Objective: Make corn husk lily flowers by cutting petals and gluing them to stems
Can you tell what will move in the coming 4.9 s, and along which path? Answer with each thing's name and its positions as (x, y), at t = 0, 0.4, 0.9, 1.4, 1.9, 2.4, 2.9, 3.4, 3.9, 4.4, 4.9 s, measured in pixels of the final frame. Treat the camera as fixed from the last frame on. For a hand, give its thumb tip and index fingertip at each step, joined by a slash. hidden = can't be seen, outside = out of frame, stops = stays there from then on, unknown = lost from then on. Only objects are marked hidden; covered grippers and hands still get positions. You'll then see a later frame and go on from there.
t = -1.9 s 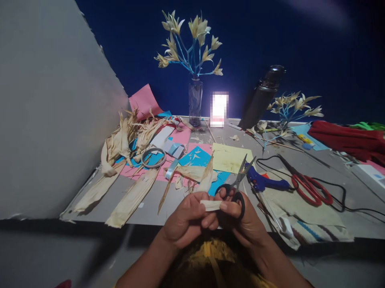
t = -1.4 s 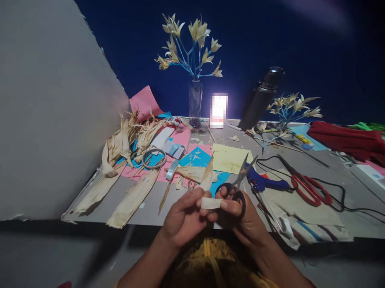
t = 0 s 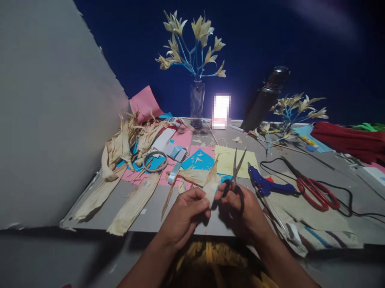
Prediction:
black-handled scissors: (233, 182) (220, 209) (222, 211) (222, 212) (244, 194) (229, 203) (220, 220) stops
small corn husk petal piece: (210, 194) (209, 184) (213, 188) (206, 187) (216, 205) (209, 192) (206, 193) (205, 191) (205, 194) (207, 199) (208, 196)
left hand: (211, 202)/(205, 204) (212, 189)/(206, 194) (218, 194)/(211, 198) (210, 192)/(205, 196) (216, 205)/(209, 206) (209, 193)/(204, 195) (205, 192)/(200, 194) (205, 191)/(201, 195) (205, 193)/(202, 194) (209, 196)/(205, 200) (212, 200)/(207, 204)
right hand: (224, 195)/(220, 195) (219, 222)/(213, 231) (223, 223)/(218, 237) (221, 224)/(229, 249) (225, 209)/(227, 201) (220, 220)/(219, 220) (214, 241)/(219, 247) (211, 240)/(221, 248) (225, 244)/(221, 253) (219, 246)/(222, 256) (221, 245)/(225, 253)

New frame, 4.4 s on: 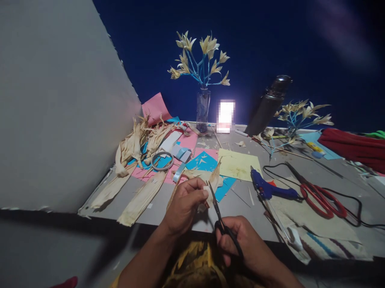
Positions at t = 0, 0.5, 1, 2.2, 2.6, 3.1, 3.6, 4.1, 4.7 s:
black-handled scissors: (220, 219) (221, 218) (220, 218) (256, 197) (251, 197) (222, 221) (222, 222) (223, 224) (222, 226)
small corn husk petal piece: (208, 194) (208, 192) (208, 191) (223, 206) (214, 200) (209, 194) (208, 193) (208, 194) (206, 196)
left hand: (210, 192)/(206, 195) (213, 195)/(208, 200) (210, 196)/(205, 200) (212, 199)/(213, 205) (214, 199)/(211, 201) (208, 193)/(205, 191) (209, 192)/(203, 193) (208, 193)/(203, 194) (208, 194)/(202, 196)
right hand: (217, 237)/(220, 250) (219, 236)/(224, 248) (215, 236)/(222, 248) (230, 205)/(235, 203) (227, 208)/(230, 207) (225, 244)/(219, 253) (223, 241)/(222, 256) (224, 243)/(225, 258) (220, 245)/(224, 259)

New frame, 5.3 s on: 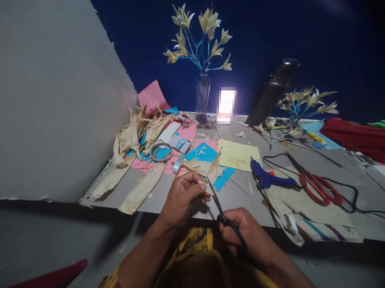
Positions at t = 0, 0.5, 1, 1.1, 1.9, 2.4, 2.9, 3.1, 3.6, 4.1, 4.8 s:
black-handled scissors: (221, 214) (221, 212) (224, 214) (223, 214) (222, 217) (222, 220) (221, 221) (221, 221) (221, 220) (225, 210) (243, 186)
small corn husk petal piece: (206, 188) (207, 190) (210, 195) (210, 195) (206, 193) (202, 193) (202, 193) (202, 192) (202, 192) (207, 194) (223, 207)
left hand: (208, 185)/(203, 188) (208, 188)/(202, 190) (212, 192)/(206, 195) (212, 193)/(205, 196) (207, 191)/(201, 195) (206, 191)/(199, 196) (206, 190)/(199, 195) (206, 190)/(199, 195) (204, 190)/(197, 195) (207, 191)/(202, 195) (223, 207)/(220, 209)
right hand: (218, 231)/(225, 245) (220, 230)/(230, 247) (231, 233)/(230, 249) (230, 232)/(229, 249) (228, 235)/(231, 250) (228, 239)/(228, 251) (226, 241)/(229, 252) (225, 241)/(230, 252) (221, 238)/(233, 253) (232, 224)/(227, 240) (228, 205)/(229, 197)

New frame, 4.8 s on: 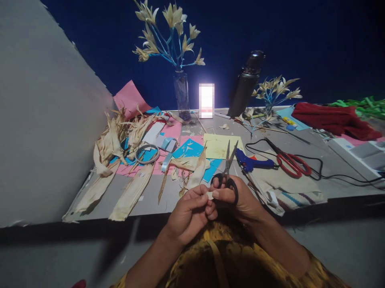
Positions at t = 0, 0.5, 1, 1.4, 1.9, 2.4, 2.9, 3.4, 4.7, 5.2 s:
black-handled scissors: (226, 174) (225, 167) (225, 165) (226, 171) (218, 182) (217, 192) (220, 212) (218, 210) (258, 200) outside
small corn husk petal piece: (210, 195) (208, 182) (206, 187) (206, 186) (205, 181) (210, 183) (204, 183) (205, 187) (208, 187) (220, 191)
left hand: (209, 196)/(208, 198) (207, 188)/(203, 190) (206, 190)/(205, 192) (206, 181)/(200, 181) (205, 178)/(204, 179) (218, 189)/(214, 194) (208, 189)/(203, 194) (208, 188)/(203, 195) (213, 196)/(208, 198) (226, 197)/(218, 199)
right hand: (213, 193)/(215, 186) (207, 185)/(210, 179) (207, 186)/(213, 179) (209, 185)/(211, 184) (212, 189)/(210, 204) (214, 208)/(206, 207) (220, 216)/(211, 219) (218, 220)/(214, 224) (235, 202)/(231, 202) (327, 173)/(329, 178)

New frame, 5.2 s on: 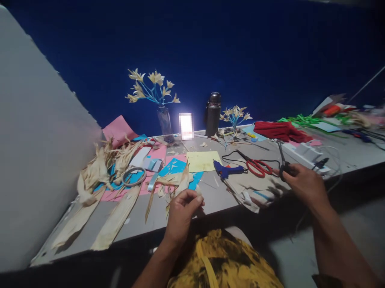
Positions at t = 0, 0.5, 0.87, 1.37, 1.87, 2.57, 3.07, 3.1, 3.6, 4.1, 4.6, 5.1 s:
black-handled scissors: (283, 162) (259, 149) (246, 157) stops
small corn husk petal piece: (199, 194) (191, 180) (189, 175) (185, 153) (181, 155) (196, 169) (199, 176) (200, 176) (212, 144) (207, 147) stops
left hand: (203, 198)/(198, 202) (198, 183)/(191, 186) (190, 174)/(185, 179) (190, 150)/(185, 154) (182, 155)/(178, 155) (196, 166)/(193, 168) (196, 170)/(193, 174) (197, 171)/(194, 174) (181, 153)/(180, 159) (174, 150)/(174, 157) (156, 147)/(157, 150) (183, 190)/(181, 189)
right hand: (276, 169)/(281, 174) (256, 153)/(262, 154) (252, 161)/(257, 161) (252, 163)/(255, 161) unknown

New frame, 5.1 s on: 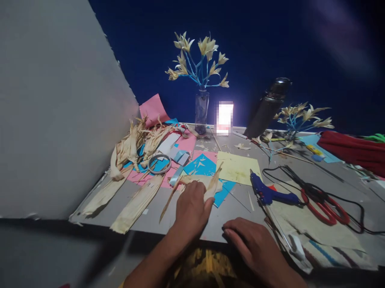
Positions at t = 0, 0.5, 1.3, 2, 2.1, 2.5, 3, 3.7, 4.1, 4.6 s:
long tapered corn husk strip: (211, 186) (234, 214) (224, 212) (193, 188) stops
small corn husk scrap: hidden (181, 192) (180, 189) (184, 192) (194, 195) (218, 222) (225, 221) (237, 225) (248, 212) (246, 212)
left hand: (208, 197)/(206, 197) (232, 240)/(228, 225) (177, 193)/(179, 196) (184, 191)/(180, 197) (193, 194)/(188, 202) (220, 217)/(212, 221) (223, 219)/(215, 223) (235, 223)/(225, 225) (245, 214)/(234, 217) (243, 215)/(234, 220)
right hand: (228, 230)/(223, 235) (229, 224)/(227, 219) (221, 212)/(216, 205) (216, 187)/(217, 177) (212, 193)/(212, 190) (219, 216)/(219, 213) (235, 224)/(230, 214) (267, 240)/(258, 231) (250, 220)/(246, 205) (251, 213)/(242, 208)

